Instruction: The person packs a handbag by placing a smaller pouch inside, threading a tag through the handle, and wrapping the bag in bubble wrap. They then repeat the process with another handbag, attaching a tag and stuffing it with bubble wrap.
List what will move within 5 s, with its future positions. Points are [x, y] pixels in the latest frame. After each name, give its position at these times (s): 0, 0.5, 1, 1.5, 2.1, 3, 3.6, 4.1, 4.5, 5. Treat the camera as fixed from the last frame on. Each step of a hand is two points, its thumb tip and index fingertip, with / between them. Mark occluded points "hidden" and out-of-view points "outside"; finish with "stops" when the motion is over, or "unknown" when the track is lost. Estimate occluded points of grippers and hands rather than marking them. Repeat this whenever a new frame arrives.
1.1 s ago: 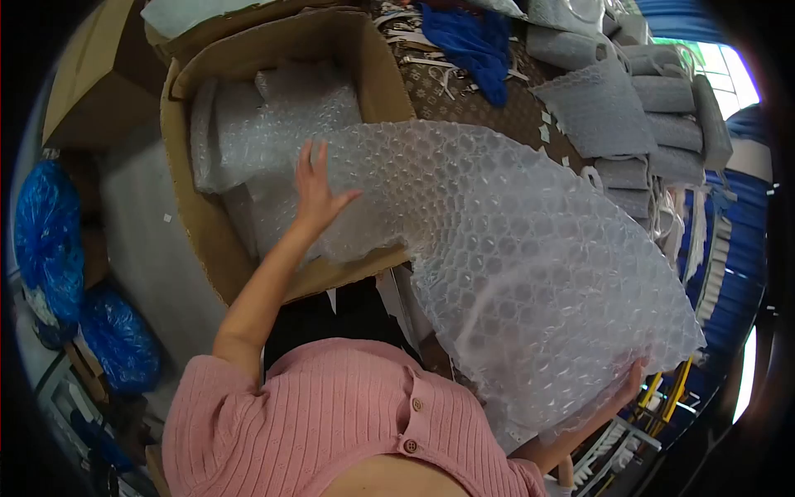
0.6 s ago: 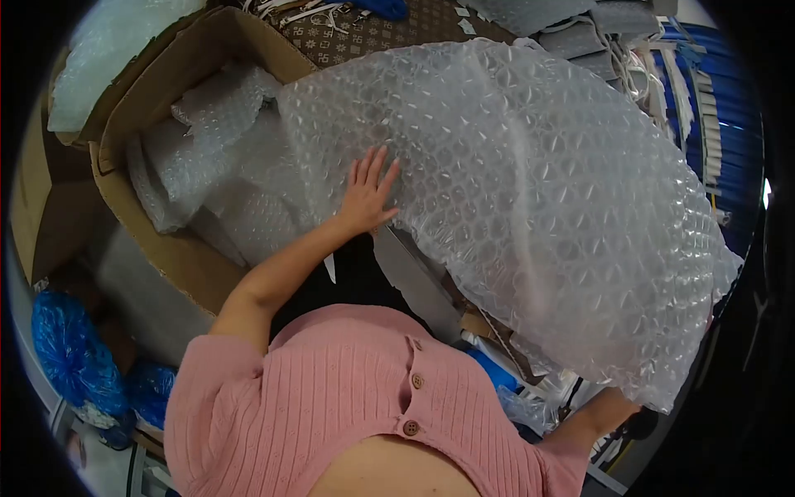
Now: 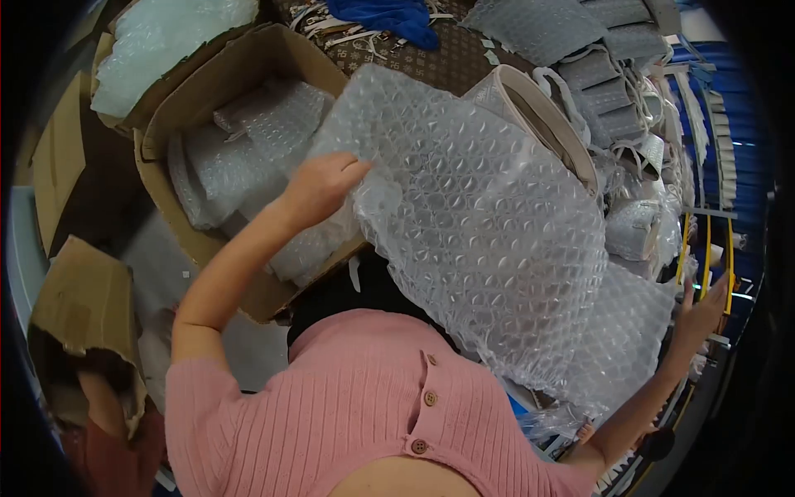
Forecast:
clear bubble wrap sheet: [497, 236] [475, 184] [508, 209] [503, 237] [483, 234] [458, 218] [584, 253] [647, 362] stops
clear bubble wrap sheet: hidden hidden hidden hidden hidden hidden [210, 114] [599, 150] [619, 215] [662, 188]
left hand: [347, 184]/[364, 168] [308, 223]/[327, 199] [355, 253]/[386, 235] [354, 234]/[376, 227] [323, 231]/[341, 224] [320, 261]/[326, 253] [179, 94]/[174, 95] [482, 262]/[478, 189] [464, 203]/[479, 189] [586, 142]/[546, 101]
right hand: [699, 280]/[727, 269] [469, 267]/[459, 246] [479, 296]/[483, 284] [387, 269]/[393, 266] [349, 269]/[354, 259] [361, 277]/[367, 274] [651, 264]/[655, 258] [692, 319]/[713, 298] [719, 383]/[744, 372] [652, 228]/[715, 173]

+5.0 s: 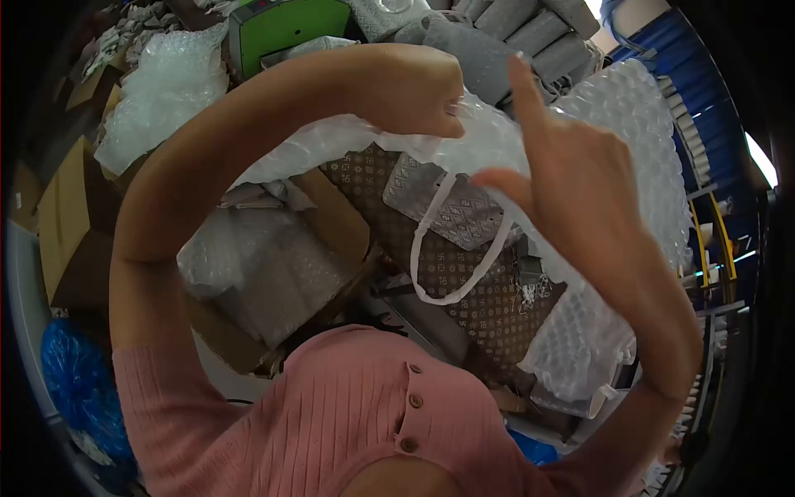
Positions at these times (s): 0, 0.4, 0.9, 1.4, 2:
clear bubble wrap sheet: [584, 162] [553, 188] [557, 204] [515, 206] [633, 308]
long bubble wrap strip: hidden hidden [195, 156] [272, 124] [446, 175]
left hand: [442, 128]/[403, 113] [435, 82]/[409, 104] [110, 75]/[115, 67] [553, 155]/[568, 125] [318, 209]/[324, 194]
right hand: [515, 160]/[549, 87] [522, 132]/[544, 128] [652, 167]/[651, 178] [547, 154]/[549, 126] [712, 276]/[718, 271]

